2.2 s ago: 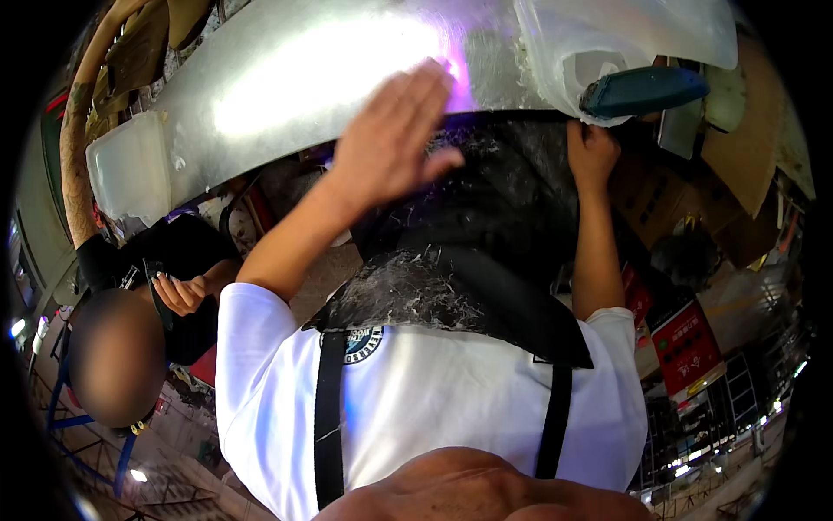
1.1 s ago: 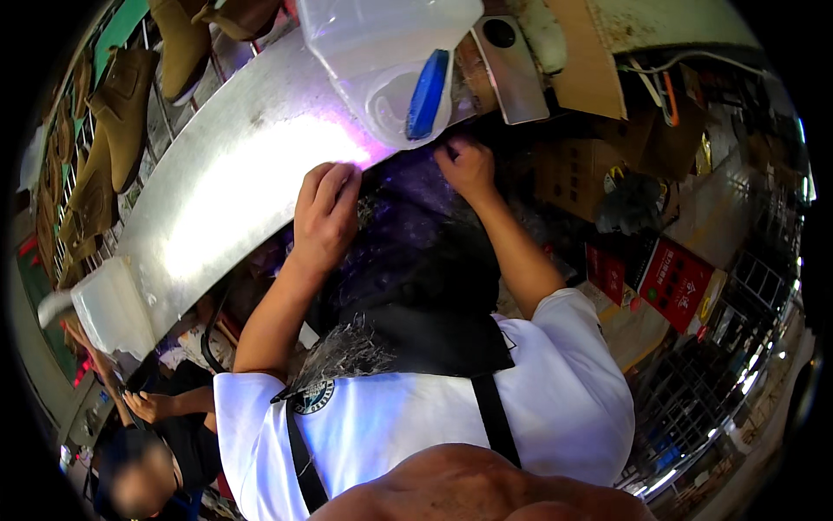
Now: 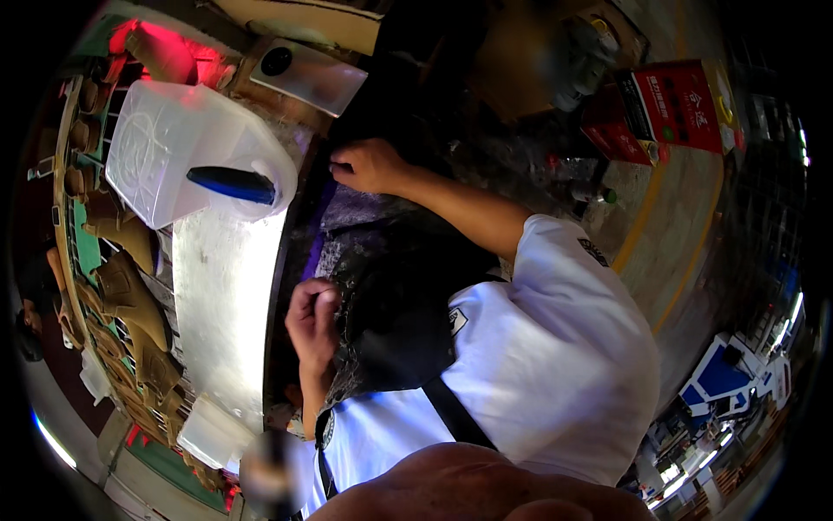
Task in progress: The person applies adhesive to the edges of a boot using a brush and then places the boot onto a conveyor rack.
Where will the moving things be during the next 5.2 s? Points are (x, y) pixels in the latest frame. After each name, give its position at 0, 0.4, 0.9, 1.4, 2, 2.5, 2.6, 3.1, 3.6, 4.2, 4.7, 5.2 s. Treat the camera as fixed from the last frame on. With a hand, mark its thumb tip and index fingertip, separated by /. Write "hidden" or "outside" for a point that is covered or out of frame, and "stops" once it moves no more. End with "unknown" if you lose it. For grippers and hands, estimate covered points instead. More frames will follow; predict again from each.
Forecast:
left hand: (325, 291)/(331, 292) (280, 298)/(291, 304) (320, 312)/(317, 316) (322, 297)/(318, 289) (142, 192)/(131, 163) (169, 40)/(165, 47) (175, 38)/(171, 47) (186, 30)/(182, 34) (202, 33)/(199, 37) (209, 39)/(202, 41) (160, 44)/(173, 24) (244, 328)/(241, 319)
right hand: (334, 172)/(338, 167) (330, 175)/(333, 170) (340, 175)/(345, 173) (357, 35)/(370, 4) (341, 28)/(357, 10) (331, 31)/(352, 20) (331, 32)/(351, 21) (337, 33)/(348, 20) (340, 38)/(367, 33) (334, 38)/(357, 32) (345, 46)/(361, 16) (422, 77)/(416, 58)

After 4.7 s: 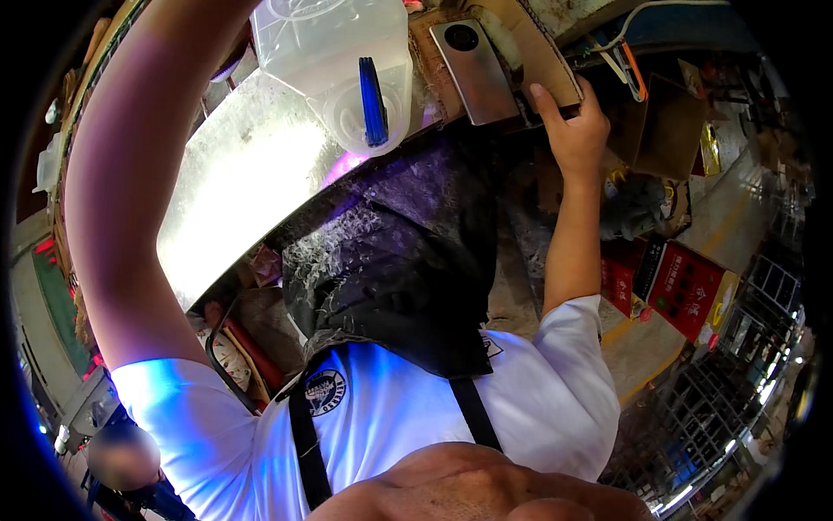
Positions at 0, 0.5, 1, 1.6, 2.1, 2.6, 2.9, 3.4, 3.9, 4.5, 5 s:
blue-green glue brush: (372, 102) (372, 102) (372, 102) (374, 129) (376, 133) (400, 104) (396, 102) (390, 121) (396, 120) (275, 177) (271, 203)
tan suede ankle boot: hidden hidden (94, 215) (94, 215) (109, 211) (136, 200) (163, 190) (163, 223) (210, 258) (269, 251) (276, 248)
left hand: outside (267, 239)/(271, 229) (296, 251)/(295, 243) (81, 152)/(75, 150) (107, 188)/(103, 185) unknown
right hand: (531, 83)/(554, 71) (569, 160)/(575, 144) (423, 87)/(433, 34) (412, 140)/(398, 94) (408, 151)/(393, 110) (405, 97)/(418, 80) (394, 105)/(407, 84) (390, 122)/(394, 103) (404, 114)/(407, 106) (319, 168)/(294, 172) (301, 223)/(288, 197)

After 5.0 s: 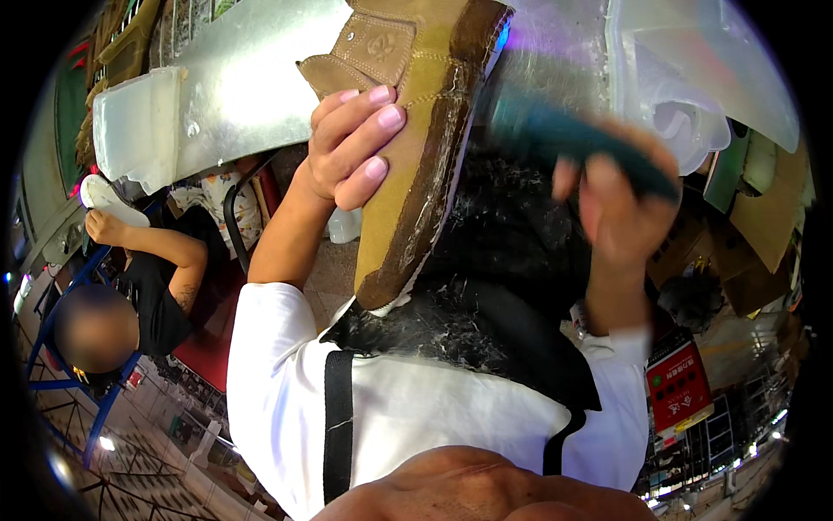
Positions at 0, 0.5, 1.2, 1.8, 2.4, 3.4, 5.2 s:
blue-green glue brush: (579, 143) (566, 150) (593, 76) (559, 167) (591, 102) (556, 316) (673, 435)
tan suede ankle boot: (414, 137) (418, 134) (423, 134) (417, 146) (421, 145) (450, 186) (533, 175)
left hand: (399, 152)/(382, 158) (397, 155)/(384, 165) (396, 162)/(388, 173) (403, 151)/(394, 165) (404, 147)/(397, 164) (426, 125)/(437, 129) (474, 120)/(552, 72)
right hand: (570, 187)/(569, 136) (548, 160)/(563, 122) (575, 74)/(584, 40) (550, 187)/(552, 153) (581, 108)/(579, 73) (541, 324)/(561, 291) (623, 457)/(694, 380)

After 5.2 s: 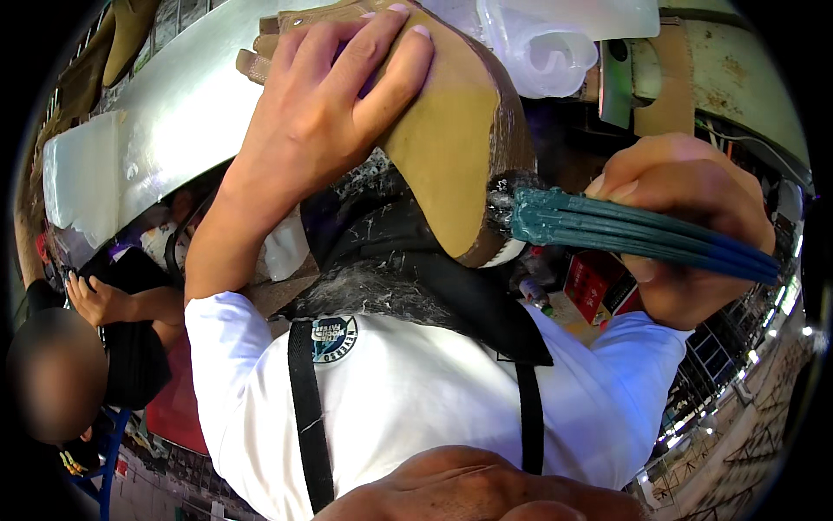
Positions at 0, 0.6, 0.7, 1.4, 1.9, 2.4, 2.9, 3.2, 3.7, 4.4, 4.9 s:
blue-green glue brush: (634, 232) (709, 243) (708, 228) (651, 67) (617, 33) outside outside outside outside (581, 87) (588, 99)
tan suede ankle boot: (436, 130) (493, 54) (502, 36) outside outside outside outside outside outside outside (307, 15)
left hand: (377, 91)/(427, 33) (410, 62)/outside (412, 50)/outside outside outside outside outside outside outside (343, 73)/outside (311, 69)/outside
right hand: (602, 282)/(624, 191) (711, 240)/(739, 178) (714, 223)/(743, 167) (678, 100)/(671, 33) (632, 45)/outside (534, 4)/outside unknown

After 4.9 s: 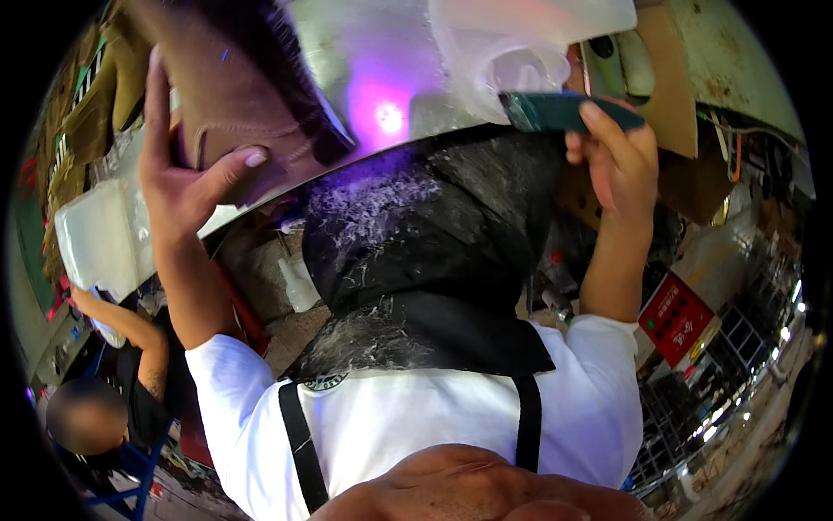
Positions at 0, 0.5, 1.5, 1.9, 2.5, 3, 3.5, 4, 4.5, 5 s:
blue-green glue brush: (570, 113) (474, 86) (526, 139) (489, 264) (529, 238) (535, 294) (552, 329) (553, 355) (694, 300) (664, 251)
tan suede ankle boot: (247, 94) (325, 187) (323, 203) (319, 205) (346, 214) (357, 225) (342, 235) (316, 202) (278, 175) (271, 242)
left hand: (261, 151)/(175, 54) (284, 212)/(282, 63) (298, 244)/(287, 77) (288, 223)/(281, 61) (334, 219)/(306, 63) (330, 207)/(318, 49) (305, 169)/(310, 45) (233, 134)/(273, 95) (208, 177)/(277, 176) (291, 277)/(355, 276)
right hand: (591, 107)/(582, 101) (520, 148)/(488, 75) (542, 175)/(544, 111) (493, 289)/(490, 232) (540, 270)/(542, 213) (532, 306)/(537, 265) (556, 346)/(556, 287) (557, 364)/(539, 322) (676, 308)/(692, 268) (671, 192)/(669, 125)

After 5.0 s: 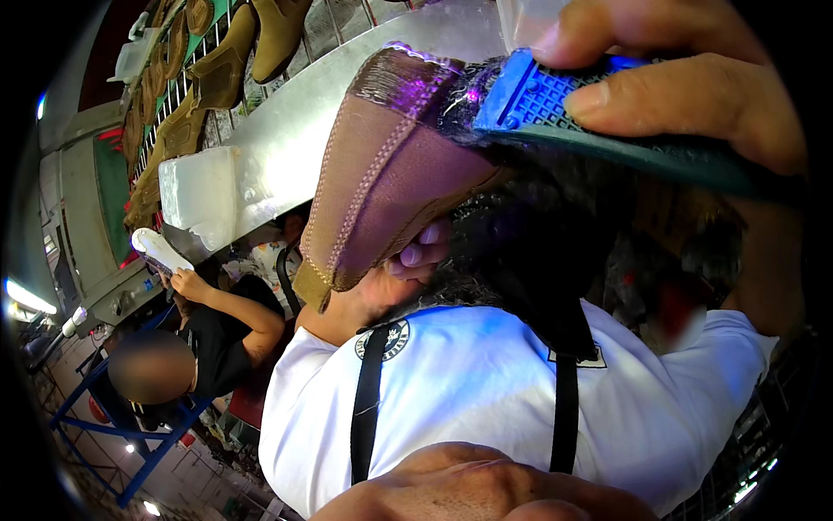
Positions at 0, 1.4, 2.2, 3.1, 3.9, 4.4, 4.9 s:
blue-green glue brush: (612, 124) (560, 108) (649, 118) (663, 155) (678, 167) (682, 169) (667, 163)
tan suede ankle boot: (388, 163) (420, 187) (280, 88) (345, 3) outside outside outside
left hand: (397, 189)/(442, 195) (416, 190)/(488, 199) (304, 77)/(287, 39) outside outside outside outside
right hand: (607, 92)/(573, 51) (620, 121)/(578, 111) (660, 134)/(661, 107) (673, 168)/(671, 151) (689, 192)/(688, 171) (705, 191)/(690, 178) (691, 182)/(677, 165)

